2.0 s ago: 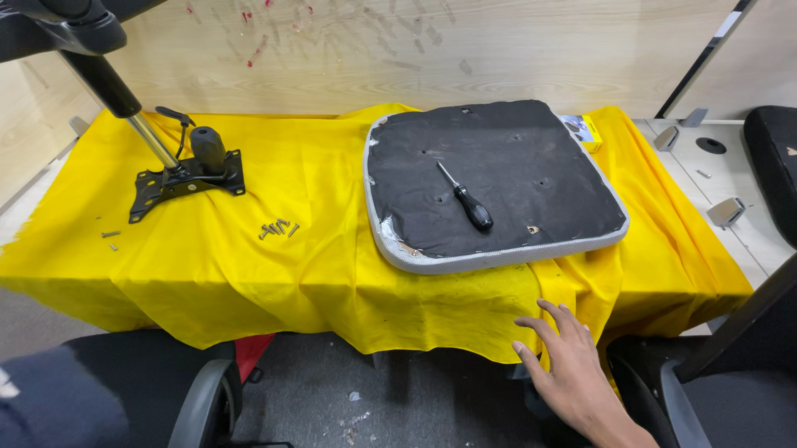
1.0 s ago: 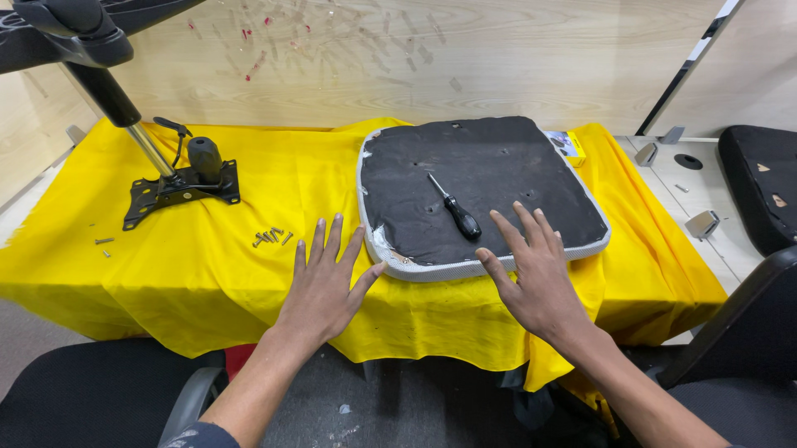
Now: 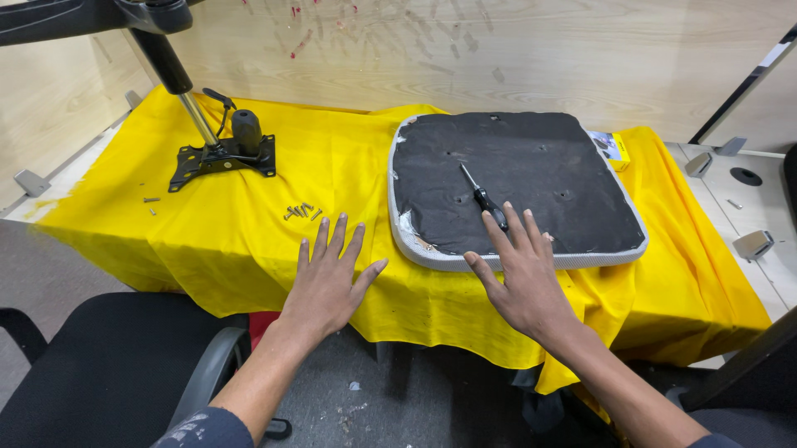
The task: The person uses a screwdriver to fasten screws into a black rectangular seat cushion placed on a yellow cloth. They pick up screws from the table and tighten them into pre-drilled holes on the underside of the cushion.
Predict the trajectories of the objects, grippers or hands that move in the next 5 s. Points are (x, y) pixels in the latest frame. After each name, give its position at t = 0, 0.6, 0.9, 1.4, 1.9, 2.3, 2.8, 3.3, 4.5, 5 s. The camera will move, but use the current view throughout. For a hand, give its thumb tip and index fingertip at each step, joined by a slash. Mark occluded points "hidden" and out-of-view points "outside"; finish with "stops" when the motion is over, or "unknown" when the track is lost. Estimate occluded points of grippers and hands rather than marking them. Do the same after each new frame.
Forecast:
black-handled screwdriver: (483, 199) (483, 199) (483, 199) (483, 199) (483, 199) (483, 199) (483, 199) (492, 212) (463, 206) (418, 188)
left hand: (380, 267)/(356, 225) (389, 294)/(360, 261) (422, 298)/(386, 269) (451, 274)/(412, 241) (455, 279)/(417, 247) (468, 288)/(438, 263) (397, 287)/(382, 280) (370, 271)/(365, 267) (422, 245)/(417, 242) (323, 227)/(316, 228)
right hand: (468, 259)/(490, 214) (499, 285)/(513, 241) (538, 292)/(550, 253) (552, 261)/(558, 222) (566, 250)/(570, 213) (575, 279)/(582, 250) (520, 247)/(532, 233) (486, 243)/(513, 232) (458, 233)/(480, 225) (417, 209)/(437, 206)

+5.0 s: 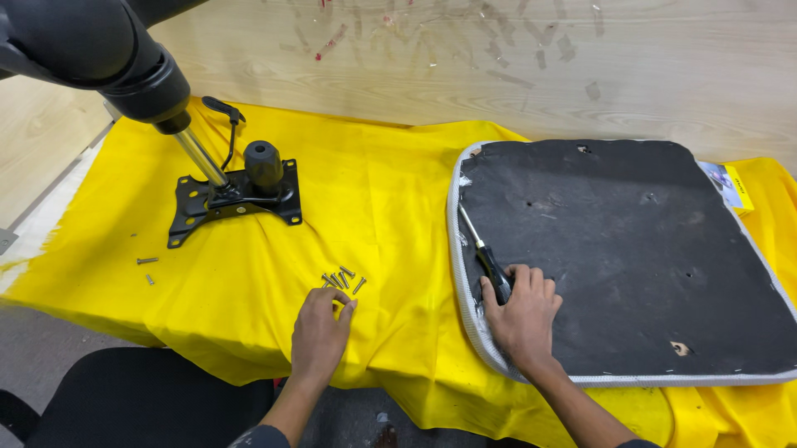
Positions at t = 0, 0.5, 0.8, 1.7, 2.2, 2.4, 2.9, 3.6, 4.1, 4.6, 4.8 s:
black-handled screwdriver: (487, 259) (487, 256) (486, 255) (493, 261) (550, 275) (589, 286) (716, 287) stops
small metal screw: hidden (324, 286) (318, 286) (397, 282) (492, 282) (532, 281) (652, 308) (684, 333) (690, 335) (684, 334) (683, 333)
left hand: (353, 305)/(343, 303) (324, 297)/(314, 290) (323, 290)/(314, 289) (402, 285)/(400, 274) (498, 286)/(493, 275) (536, 287)/(528, 277) (656, 315)/(648, 303) (677, 333)/(679, 325) (688, 343)/(685, 332) (688, 344)/(677, 327) (685, 340)/(674, 314)
right hand: (482, 283)/(507, 275) (485, 280)/(508, 274) (484, 281)/(508, 275) (486, 283)/(509, 276) (550, 299)/(561, 281) (585, 308)/(594, 289) (697, 308)/(705, 295) (698, 306)/(713, 293) stops

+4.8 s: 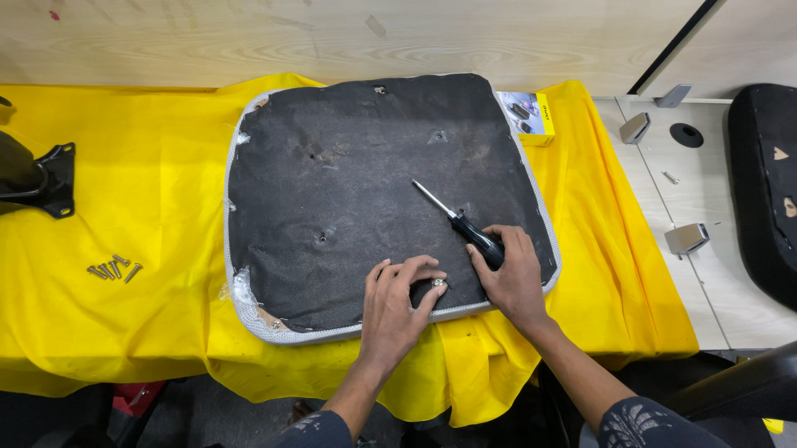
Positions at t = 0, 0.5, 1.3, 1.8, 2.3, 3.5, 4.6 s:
left hand: (441, 289)/(433, 263) (446, 290)/(433, 261) (454, 298)/(436, 261) (443, 291)/(435, 261) (451, 300)/(437, 265) (443, 298)/(431, 259) (437, 311)/(423, 269)
right hand: (471, 251)/(487, 234) (470, 251)/(487, 235) (470, 251)/(487, 236) (470, 251)/(487, 238) (471, 253)/(488, 240) (469, 254)/(487, 240) (462, 270)/(485, 245)

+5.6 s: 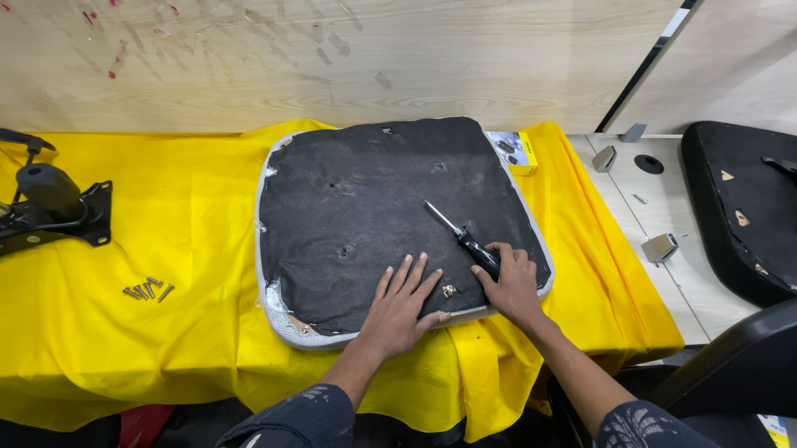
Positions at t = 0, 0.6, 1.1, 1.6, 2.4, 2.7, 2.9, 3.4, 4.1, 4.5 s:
black-handled screwdriver: (468, 243) (472, 249) (524, 242) (496, 258) (486, 254) (471, 248) (474, 250) (467, 248) (465, 252) (463, 243)
right hand: (475, 273)/(490, 250) (485, 283)/(492, 259) (533, 249)/(535, 232) (507, 252)/(510, 225) (491, 251)/(494, 212) (487, 246)/(485, 208) (473, 233)/(496, 210) (472, 236)/(476, 213) (465, 244)/(478, 223) (473, 227)/(451, 198)

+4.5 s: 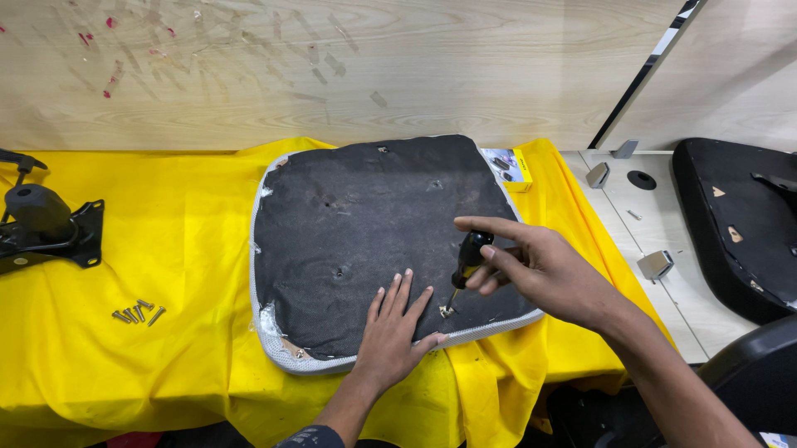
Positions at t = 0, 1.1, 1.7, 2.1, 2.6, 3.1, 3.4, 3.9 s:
black-handled screwdriver: (466, 266) (462, 276) (466, 279) (469, 275) (467, 281) (473, 283) (473, 278) (476, 274)
right hand: (477, 251)/(453, 220) (464, 276)/(449, 247) (480, 272)/(455, 249) (463, 256)/(478, 236) (475, 278)/(486, 259) (484, 281)/(482, 259) (480, 268)/(464, 245) (478, 254)/(481, 239)

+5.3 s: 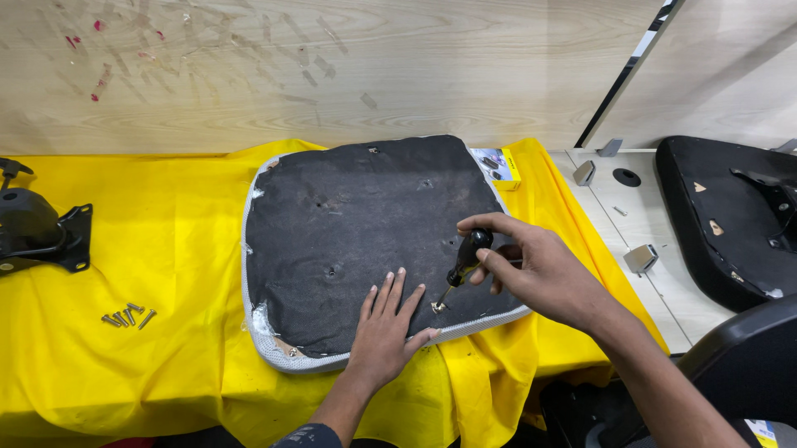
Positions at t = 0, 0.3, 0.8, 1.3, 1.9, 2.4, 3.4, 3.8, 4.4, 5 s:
right hand: (474, 257)/(460, 231) (466, 245)/(469, 225) (464, 253)/(481, 240) (470, 257)/(467, 235) (478, 271)/(458, 238) (473, 280)/(459, 243) (480, 261)/(473, 252) (478, 260)/(480, 240) (463, 266)/(475, 255) (471, 274)/(489, 255)

